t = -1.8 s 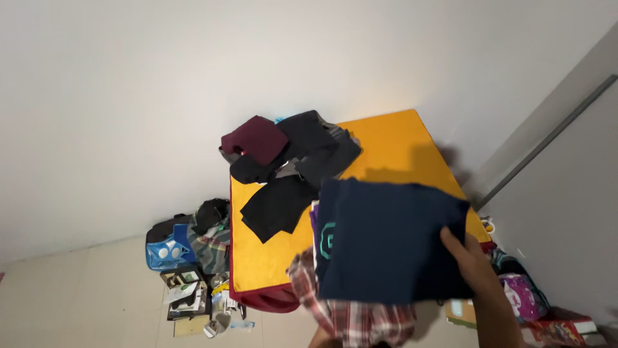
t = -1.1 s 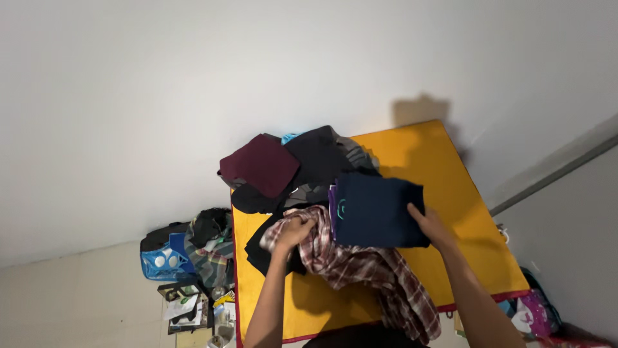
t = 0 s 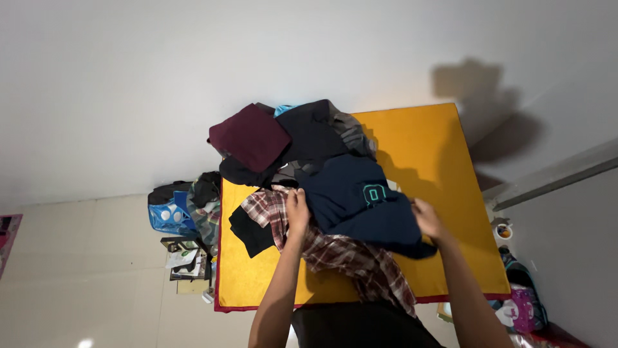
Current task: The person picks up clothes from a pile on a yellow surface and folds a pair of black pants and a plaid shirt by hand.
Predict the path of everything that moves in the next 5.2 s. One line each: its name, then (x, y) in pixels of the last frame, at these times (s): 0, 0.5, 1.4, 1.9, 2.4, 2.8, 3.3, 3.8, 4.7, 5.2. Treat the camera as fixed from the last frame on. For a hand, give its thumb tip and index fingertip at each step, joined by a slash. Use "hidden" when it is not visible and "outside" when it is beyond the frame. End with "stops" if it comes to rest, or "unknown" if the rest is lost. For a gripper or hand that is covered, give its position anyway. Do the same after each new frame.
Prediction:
navy T-shirt with teal logo: (362, 205) (348, 224) (292, 246) (292, 246) (292, 246) (292, 246) (292, 246) (292, 246) (292, 246) (305, 254)
black shirt with green print: hidden (408, 280) (393, 280) stops
purple and white shirt: hidden (389, 195) (366, 210) (330, 228) (300, 204) stops
white printed T-shirt: hidden hidden hidden (379, 222) (357, 210) (337, 250) (347, 268) (352, 282) stops
lavender garment: hidden hidden hidden hidden hidden (364, 207) (369, 199) (395, 205) (363, 191) (363, 191)
faded blue-gray garment: hidden hidden hidden hidden hidden hidden hidden (350, 213) (363, 250) (335, 234)
left hand: (299, 188)/(302, 197) (316, 207)/(330, 192) (356, 227)/(343, 194) (307, 204)/(302, 193) (339, 226)/(347, 221) (317, 229)/(338, 225) (327, 238)/(326, 244) (346, 210)/(351, 205) (371, 296)/(386, 275) (318, 240)/(317, 211)
right hand: (404, 203)/(402, 196) (386, 216)/(385, 208) (389, 203)/(380, 193) (371, 209)/(378, 202) (364, 218)/(375, 219) (363, 205)/(363, 196) (365, 198)/(373, 188) (392, 199)/(381, 192) (364, 224)/(349, 216) (367, 230)/(358, 214)

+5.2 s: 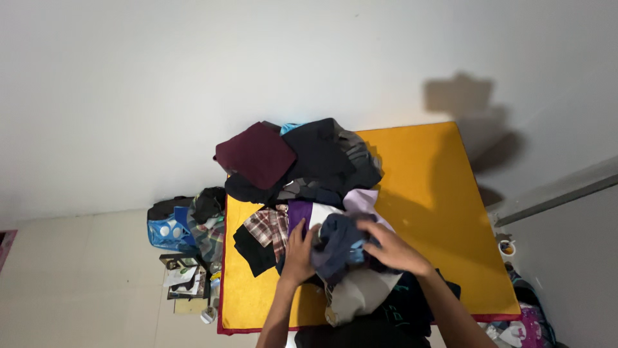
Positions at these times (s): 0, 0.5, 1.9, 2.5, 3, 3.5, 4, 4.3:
red and white plaid shirt: (267, 228) (267, 228) (328, 253) (357, 186) (295, 113) (311, 120) (316, 132) (316, 132)
black pants: (253, 251) (253, 251) (253, 251) (253, 251) (284, 234) (325, 250) (347, 310) (313, 238)
navy T-shirt with teal logo: (307, 268) (310, 269) (275, 131) (275, 131) hidden hidden hidden hidden
purple and white shirt: (309, 215) (316, 227) (272, 113) stops
white printed T-shirt: (359, 293) (358, 300) (322, 115) (322, 115) hidden hidden hidden hidden
lavender garment: (365, 207) (370, 205) (349, 107) (349, 107) hidden hidden hidden hidden
faded blue-gray garment: (338, 246) (368, 251) (307, 192) stops
navy garment with green and white stripes: (446, 288) (427, 282) (372, 148) stops
left hand: (319, 251)/(319, 221) (360, 279)/(343, 250) (316, 251)/(306, 216) (351, 228)/(357, 194) (277, 224)/(262, 207) (327, 235)/(322, 229) (351, 281)/(344, 271) (292, 215)/(304, 200)
right hand: (369, 241)/(360, 225) (375, 264)/(383, 243) (364, 272)/(369, 242) (371, 223)/(377, 180) (318, 134)/(320, 91) (320, 170)/(311, 137) (333, 180)/(328, 159) (355, 228)/(335, 213)

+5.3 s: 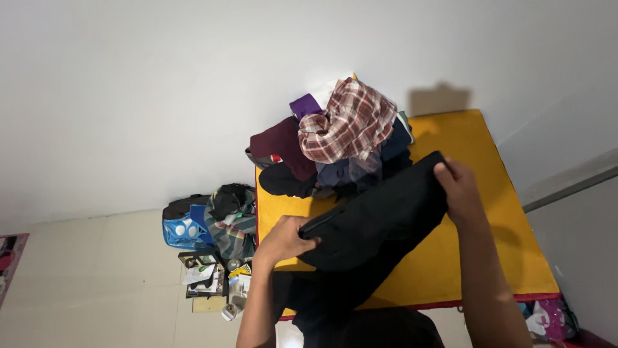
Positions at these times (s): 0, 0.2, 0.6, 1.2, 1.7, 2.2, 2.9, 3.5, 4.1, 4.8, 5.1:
black pants: (369, 232) (377, 223) (384, 234) (389, 225) (426, 238) (420, 227) (419, 215) (411, 225) (433, 247) (433, 217) (430, 215)
left hand: (315, 239)/(310, 222) (302, 214)/(302, 205) (368, 202)/(362, 188) (395, 220)/(396, 203) (392, 226)/(375, 185) (393, 204)/(383, 191) (436, 223)/(410, 173) (294, 188)/(296, 178) (404, 184)/(402, 180) (384, 207)/(374, 171) (385, 170)/(377, 152)
right hand: (433, 166)/(427, 164) (453, 154)/(444, 151) (396, 204)/(395, 196) (400, 208)/(409, 195) (443, 211)/(436, 199) (433, 210)/(425, 193) (427, 194)/(419, 172) (480, 169)/(474, 161) (419, 189)/(418, 177) (438, 156)/(440, 146) (440, 180)/(427, 164)

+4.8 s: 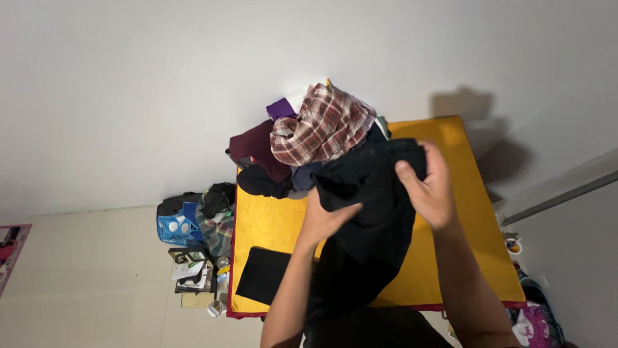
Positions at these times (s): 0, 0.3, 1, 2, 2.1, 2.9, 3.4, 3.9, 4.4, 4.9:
black pants: (365, 222) (365, 220) (419, 205) (431, 201) (433, 201) (464, 193) (477, 227) (402, 211) (384, 230) (383, 241)
left hand: (351, 212)/(342, 176) (348, 175)/(342, 158) (361, 212)/(375, 210) (339, 195)/(357, 192) (333, 197)/(340, 192) (357, 228)/(357, 180) (346, 263)/(345, 257) (262, 243)/(258, 233) (272, 258)/(266, 245) (248, 276)/(243, 261)
right hand: (400, 164)/(404, 154) (407, 188)/(397, 172) (490, 169)/(487, 134) (555, 179)/(527, 151) (574, 178)/(543, 145) (565, 176)/(537, 150) (597, 176)/(573, 144) (556, 189)/(538, 171) (490, 230)/(486, 225) (498, 231)/(495, 225)

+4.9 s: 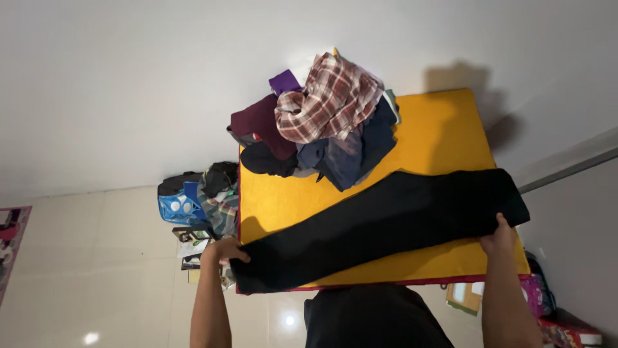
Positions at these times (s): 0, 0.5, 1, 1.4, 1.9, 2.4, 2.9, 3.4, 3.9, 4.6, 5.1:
black pants: (384, 218) (376, 214) (372, 219) (389, 213) (407, 214) (410, 215) (405, 215) (411, 216) (408, 216) (383, 216) (385, 220)
left hand: (249, 258)/(243, 244) (240, 237)/(242, 236) (235, 244)/(234, 247) (301, 233)/(297, 222) (350, 237)/(349, 228) (321, 229)/(310, 227) (319, 230)/(312, 223) (358, 223)/(348, 212) (346, 225)/(332, 211) (329, 228)/(326, 225) (345, 225)/(341, 219)
right hand: (497, 205)/(493, 198) (478, 215)/(479, 214) (380, 227)/(389, 209) (370, 227)/(377, 209) (375, 214)/(377, 209) (388, 218)/(393, 203) (359, 238)/(355, 220) (353, 213)/(346, 212) (380, 211)/(388, 203) (326, 263)/(333, 224) (385, 232)/(382, 223)

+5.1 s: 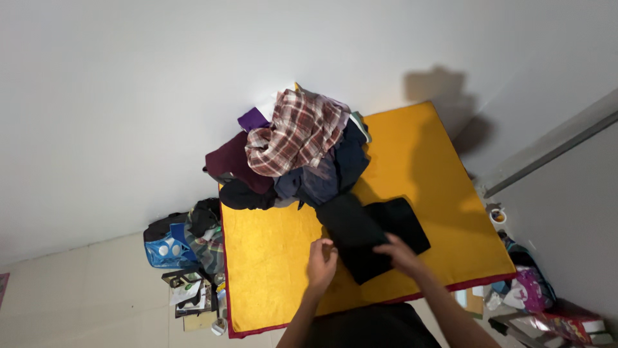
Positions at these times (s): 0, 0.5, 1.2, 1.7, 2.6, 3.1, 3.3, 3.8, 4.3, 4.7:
black pants: (375, 237) (377, 235) (387, 229) (379, 244) (383, 251) (403, 190) (399, 155) (402, 150) (400, 147) (405, 141)
left hand: (334, 249)/(329, 243) (355, 244)/(338, 232) (371, 237)/(359, 227) (382, 295)/(379, 296) (366, 242)/(346, 230) (383, 180)/(367, 172) (383, 163)/(365, 147) (396, 178)/(387, 151) (393, 169)/(386, 148) (294, 174)/(279, 155)
right hand: (376, 250)/(372, 240) (381, 234)/(383, 226) (412, 221)/(425, 213) (387, 218)/(383, 208) (399, 241)/(412, 223) (414, 176)/(422, 167) (418, 140)/(430, 132) (408, 165)/(409, 148) (408, 158)/(408, 140) (381, 208)/(386, 189)

